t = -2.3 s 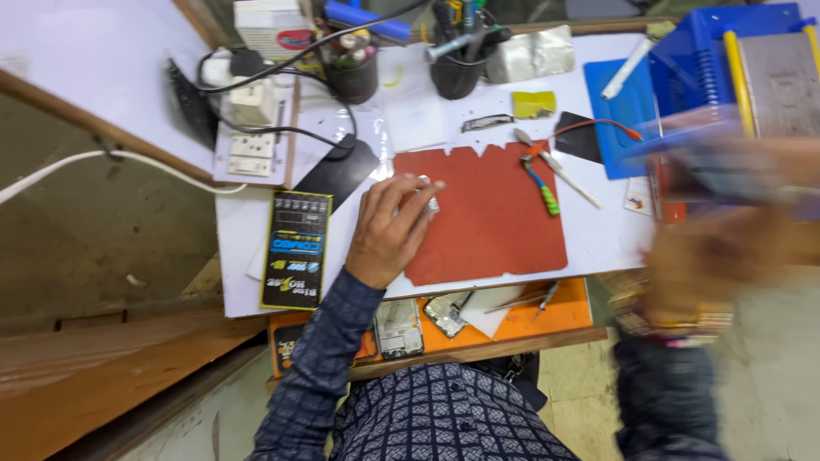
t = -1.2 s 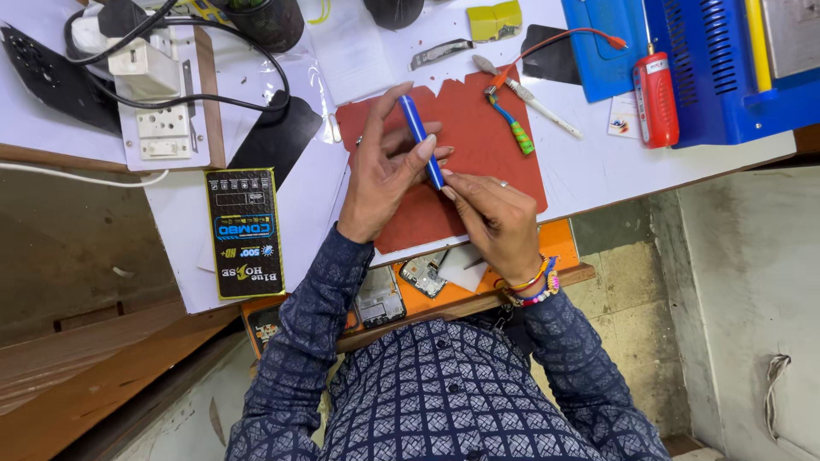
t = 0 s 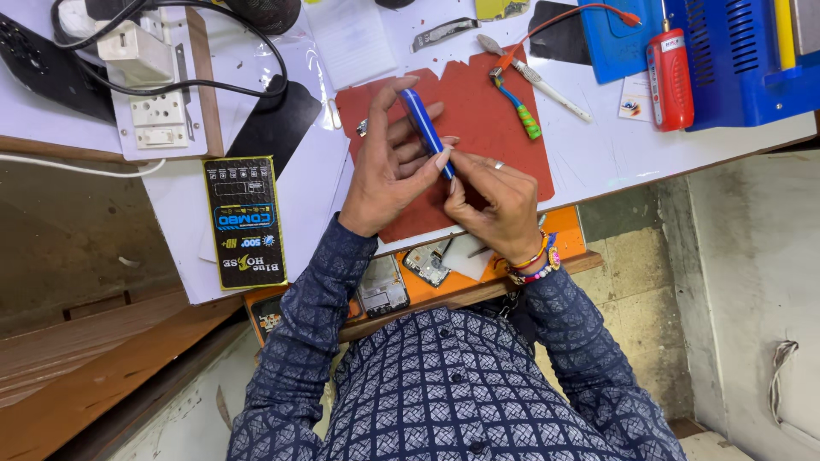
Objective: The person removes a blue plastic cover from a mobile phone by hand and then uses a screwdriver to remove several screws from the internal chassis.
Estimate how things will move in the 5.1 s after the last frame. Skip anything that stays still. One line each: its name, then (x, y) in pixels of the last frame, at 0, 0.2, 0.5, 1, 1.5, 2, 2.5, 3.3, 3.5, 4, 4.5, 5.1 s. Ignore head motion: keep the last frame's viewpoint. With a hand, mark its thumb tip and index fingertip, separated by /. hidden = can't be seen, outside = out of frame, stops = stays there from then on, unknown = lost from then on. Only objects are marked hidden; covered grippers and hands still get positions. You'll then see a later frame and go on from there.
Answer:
mobile phone body with light blue chassis: (427, 132) (426, 134) (426, 138) (426, 139) (429, 140) (429, 138) (429, 135) (442, 144) (444, 143) (446, 144) (446, 141) (457, 145)
blue plastic back cover: (430, 132) (430, 134) (430, 138) (430, 139) (433, 140) (433, 138) (434, 134) (448, 143) (450, 143) (452, 143) (453, 140) (464, 145)
left hand: (443, 157)/(406, 80) (442, 160)/(405, 81) (441, 163)/(407, 82) (441, 165)/(407, 83) (443, 166)/(410, 84) (440, 164)/(408, 88) (445, 194)/(403, 84) (450, 201)/(430, 95) (454, 198)/(435, 99) (456, 196)/(436, 96) (451, 196)/(435, 86) (468, 193)/(461, 95)
right hand: (450, 178)/(449, 149) (451, 185)/(448, 154) (455, 190)/(448, 157) (455, 185)/(446, 151) (453, 188)/(446, 154) (452, 184)/(448, 154) (449, 181)/(446, 149) (454, 163)/(452, 125) (452, 133)/(454, 100) (460, 126)/(454, 95) (454, 137)/(456, 86) (472, 131)/(475, 112)

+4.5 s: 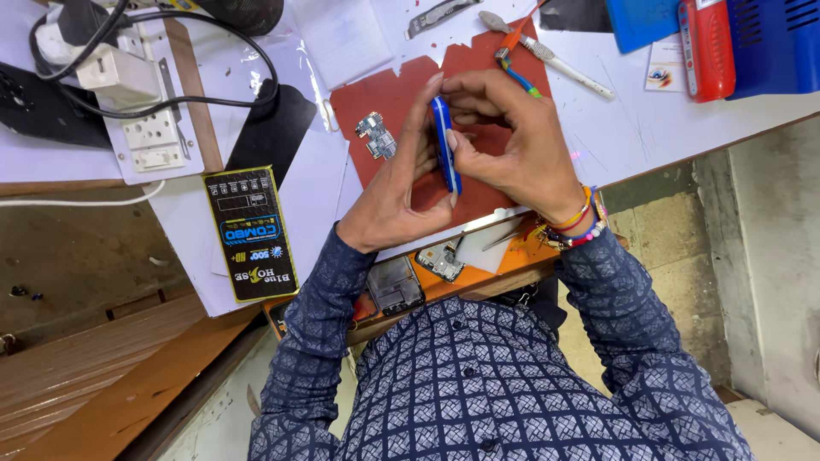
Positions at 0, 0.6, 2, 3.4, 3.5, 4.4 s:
mobile phone body with light blue chassis: (443, 145) (455, 150) (423, 145) (430, 146) stops
blue plastic back cover: (450, 145) (462, 150) (491, 144) stops
small screwdriver with pale blue cap: hidden hidden (558, 220) (558, 220) (563, 223) (632, 194)
left hand: (454, 201)/(427, 86) (471, 198)/(456, 95) (401, 131)/(420, 86) (409, 131)/(431, 89) stops
right hand: (451, 141)/(449, 84) (470, 134)/(473, 112) (432, 188)/(449, 164) (582, 231)/(576, 211) (582, 230)/(575, 212) (634, 202)/(628, 153)

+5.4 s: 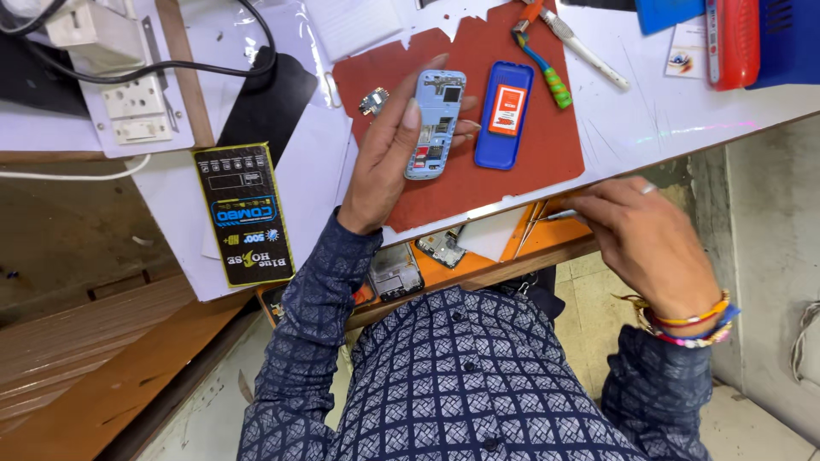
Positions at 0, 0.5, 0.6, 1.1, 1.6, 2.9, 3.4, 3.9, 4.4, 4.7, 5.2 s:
mobile phone body with light blue chassis: (434, 124) (426, 118) (423, 117) (424, 115) (421, 114) (437, 134) (440, 130) stops
silver precision screwdriver with yellow band: hidden hidden hidden outside (571, 24) (519, 118) (516, 120) (524, 127) (523, 125) (524, 125) (544, 126)
left hand: (412, 109)/(437, 62) (404, 103)/(424, 59) (404, 100)/(422, 56) (402, 94)/(427, 46) (397, 97)/(422, 45) (444, 139)/(444, 71) (447, 138)/(444, 79) (448, 140)/(448, 80) stops
right hand: (588, 218)/(564, 197) outside unknown

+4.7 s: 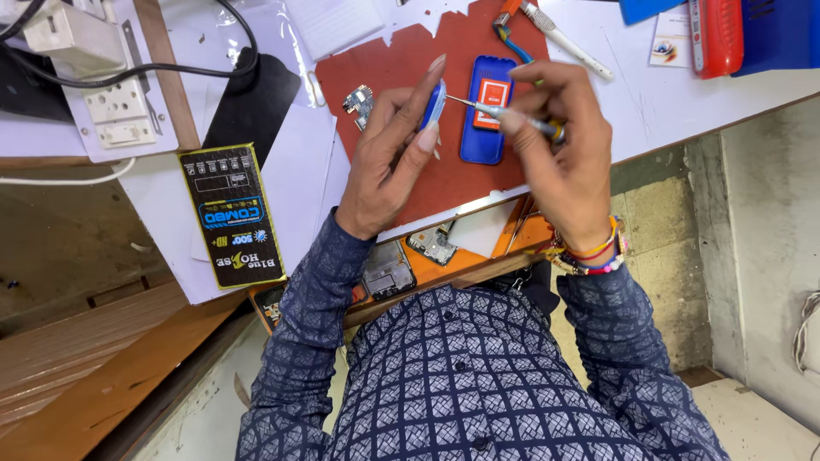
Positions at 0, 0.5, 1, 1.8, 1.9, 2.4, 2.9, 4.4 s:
mobile phone body with light blue chassis: (429, 124) (430, 121) (461, 146) (410, 126) (412, 126) (427, 128) (429, 135) (438, 142)
silver precision screwdriver with yellow band: (507, 115) (528, 116) (540, 153) (501, 125) (501, 119) (506, 114) (507, 109) (519, 117)
left hand: (435, 134)/(432, 76) (433, 130)/(432, 76) (474, 164)/(474, 104) (381, 108)/(421, 76) (385, 109)/(424, 76) (414, 129)/(433, 81) (426, 137)/(436, 81) (442, 146)/(445, 93)
right hand: (503, 114)/(524, 70) (519, 121)/(532, 107) (535, 152)/(540, 141) (504, 135)/(507, 118) (505, 129)/(507, 112) (514, 118)/(513, 110) (504, 112)/(514, 101) (512, 113)/(533, 87)

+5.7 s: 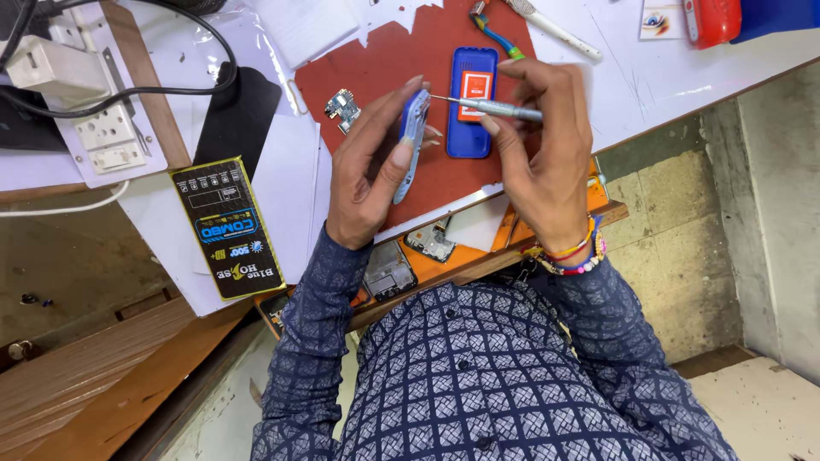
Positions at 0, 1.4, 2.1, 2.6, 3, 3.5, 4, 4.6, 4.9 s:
mobile phone body with light blue chassis: (410, 141) (453, 160) (378, 121) (375, 117) (383, 119) (394, 118) stops
silver precision screwdriver with yellow band: (497, 109) (529, 143) (506, 135) (467, 146) (467, 143) (468, 122) stops
left hand: (411, 142)/(412, 89) (474, 180)/(470, 108) (345, 110)/(383, 75) (339, 108)/(374, 65) (355, 113)/(384, 68) (385, 123)/(394, 76) (387, 124)/(396, 79) (388, 125)/(392, 77) (380, 122)/(389, 74)
right hand: (486, 109)/(511, 66) (532, 149)/(527, 132) (508, 140)/(504, 121) (461, 153)/(452, 132) (460, 153)/(448, 125) (455, 129)/(465, 110) (452, 125)/(467, 111) (456, 130)/(468, 110) (457, 131)/(457, 100)

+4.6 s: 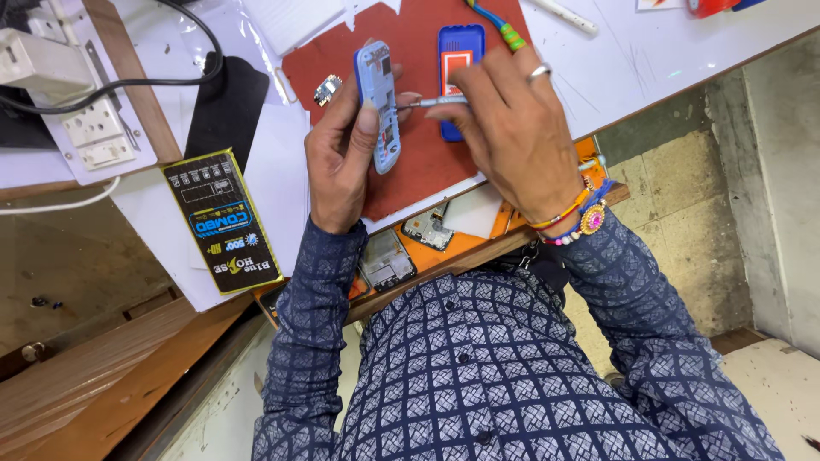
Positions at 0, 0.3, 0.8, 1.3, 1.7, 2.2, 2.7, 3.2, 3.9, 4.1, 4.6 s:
mobile phone body with light blue chassis: (378, 108) (375, 105) (371, 102) (364, 98) (365, 99) (368, 96) (446, 107) (393, 118) (400, 123) stops
silver precision screwdriver with yellow band: (454, 100) (454, 102) (453, 99) (469, 98) (458, 108) (488, 99) (556, 91) (470, 137) (460, 141) stops
left hand: (373, 110)/(376, 60) (364, 106)/(374, 57) (353, 100)/(376, 61) (325, 91)/(372, 61) (326, 91)/(375, 62) (330, 91)/(377, 61) (426, 98)/(454, 59) (368, 131)/(386, 54) (372, 156)/(384, 53) (374, 157)/(382, 60) (380, 156)/(389, 58)
right hand: (443, 112)/(454, 90) (444, 113)/(441, 79) (450, 112)/(440, 78) (480, 111)/(449, 92) (457, 112)/(440, 97) (488, 102)/(485, 86) (553, 95)/(556, 83) (472, 144)/(451, 123) (458, 148)/(449, 120) (456, 141)/(460, 124) (454, 144)/(464, 131)

